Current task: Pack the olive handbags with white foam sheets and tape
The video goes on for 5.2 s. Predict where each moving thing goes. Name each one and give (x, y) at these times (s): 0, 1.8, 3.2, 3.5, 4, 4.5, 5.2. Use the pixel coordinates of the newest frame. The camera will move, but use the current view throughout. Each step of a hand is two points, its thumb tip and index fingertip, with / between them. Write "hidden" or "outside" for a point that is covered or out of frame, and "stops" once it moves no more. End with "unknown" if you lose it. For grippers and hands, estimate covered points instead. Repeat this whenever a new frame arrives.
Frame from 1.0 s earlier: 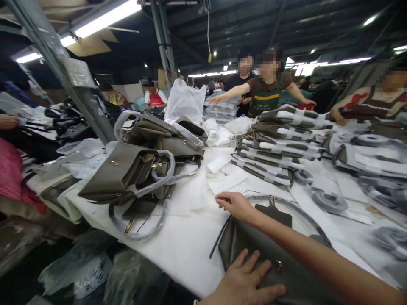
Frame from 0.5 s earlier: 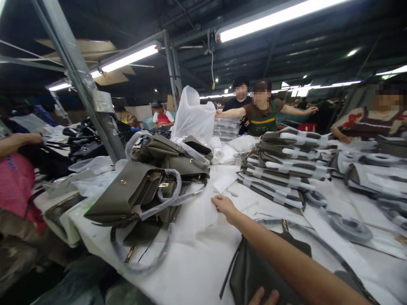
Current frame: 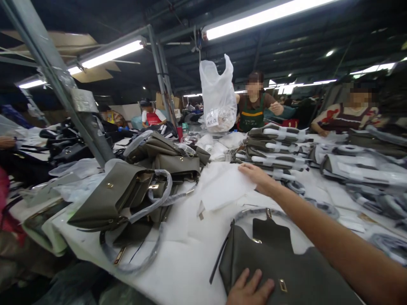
olive handbag: (280, 269) (284, 284) (288, 277) (291, 281) (283, 281) stops
thin white wrapping sheet: (226, 186) (300, 288) (303, 286) (302, 287) (290, 280) stops
left hand: outside outside outside/(301, 275) outside/(281, 267) outside/(278, 271) outside/(277, 271) outside/(280, 275)
right hand: (236, 167)/(238, 171) outside/(276, 289) outside/(281, 290) (304, 304)/(281, 272) (299, 292)/(289, 284) (301, 290)/(289, 288) outside/(283, 274)

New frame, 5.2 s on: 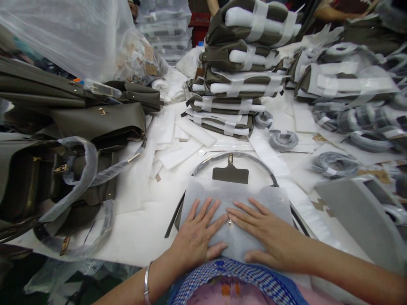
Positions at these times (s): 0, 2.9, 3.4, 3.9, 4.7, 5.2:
olive handbag: (232, 219) hidden hidden (230, 197) (234, 211) (232, 208)
thin white wrapping sheet: (235, 220) hidden hidden (231, 205) (235, 224) (233, 221)

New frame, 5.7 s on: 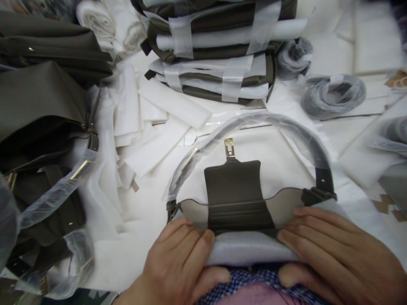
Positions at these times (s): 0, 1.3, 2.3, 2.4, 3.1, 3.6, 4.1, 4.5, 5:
olive handbag: (243, 233) (242, 222) (240, 220) (240, 222) (239, 231) (242, 240) (244, 244) (245, 244) (246, 281)
thin white wrapping sheet: (247, 252) (245, 236) (243, 229) (243, 233) (244, 237) (255, 256) (258, 261) (265, 269) (261, 284)
left hand: (228, 269)/(215, 236) (216, 245)/(218, 236) (240, 241)/(223, 210) (240, 242)/(223, 214) (232, 227)/(217, 208) (231, 251)/(239, 223) outside/(255, 255) outside/(249, 248) outside/(248, 255)

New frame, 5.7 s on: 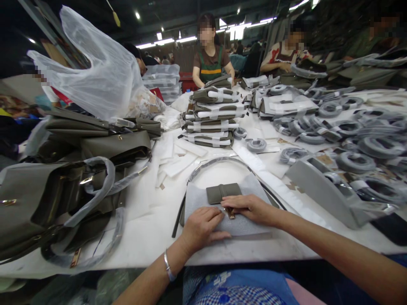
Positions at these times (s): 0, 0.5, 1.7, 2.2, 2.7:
olive handbag: (228, 208) (224, 206) (227, 204) (223, 198) (224, 202)
thin white wrapping sheet: (237, 220) (232, 220) (237, 211) (231, 205) (236, 223)
flat white foam pad: (192, 148) (192, 148) (196, 150) (189, 152) (217, 207)
right hand: (232, 212)/(221, 206) (226, 211)/(220, 212) (202, 163)/(200, 157) (207, 155)/(197, 151) (252, 214)/(228, 210)

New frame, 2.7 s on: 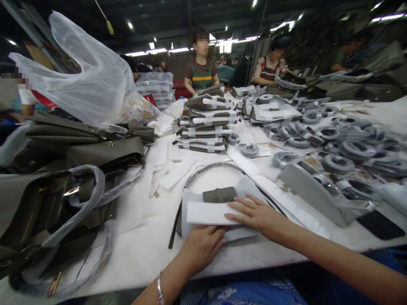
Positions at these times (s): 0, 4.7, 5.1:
thin white wrapping sheet: (235, 229) hidden (246, 203)
flat white foam pad: (215, 213) hidden (226, 216)
white foam tube: hidden (357, 163) (267, 255)
right hand: (250, 219)/(227, 216) (352, 159)/(349, 146) (308, 301)/(285, 297)

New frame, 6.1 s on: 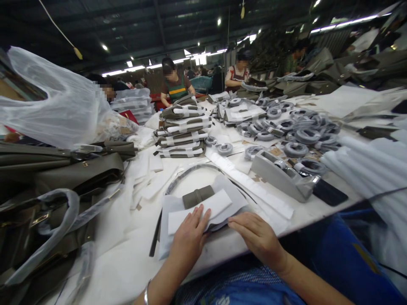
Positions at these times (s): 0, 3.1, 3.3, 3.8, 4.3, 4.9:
olive handbag: (202, 212) hidden hidden (202, 208) (197, 206) (194, 206)
thin white wrapping sheet: (223, 197) hidden hidden (225, 201) (186, 206) (181, 205)
flat white foam pad: (200, 212) hidden hidden (200, 212) (182, 207) (177, 207)
white foam tube: (216, 227) hidden hidden hidden (215, 205) (208, 204)
long translucent wrapping strip: (249, 184) (249, 184) (249, 184) (249, 184) (249, 184) (261, 208)

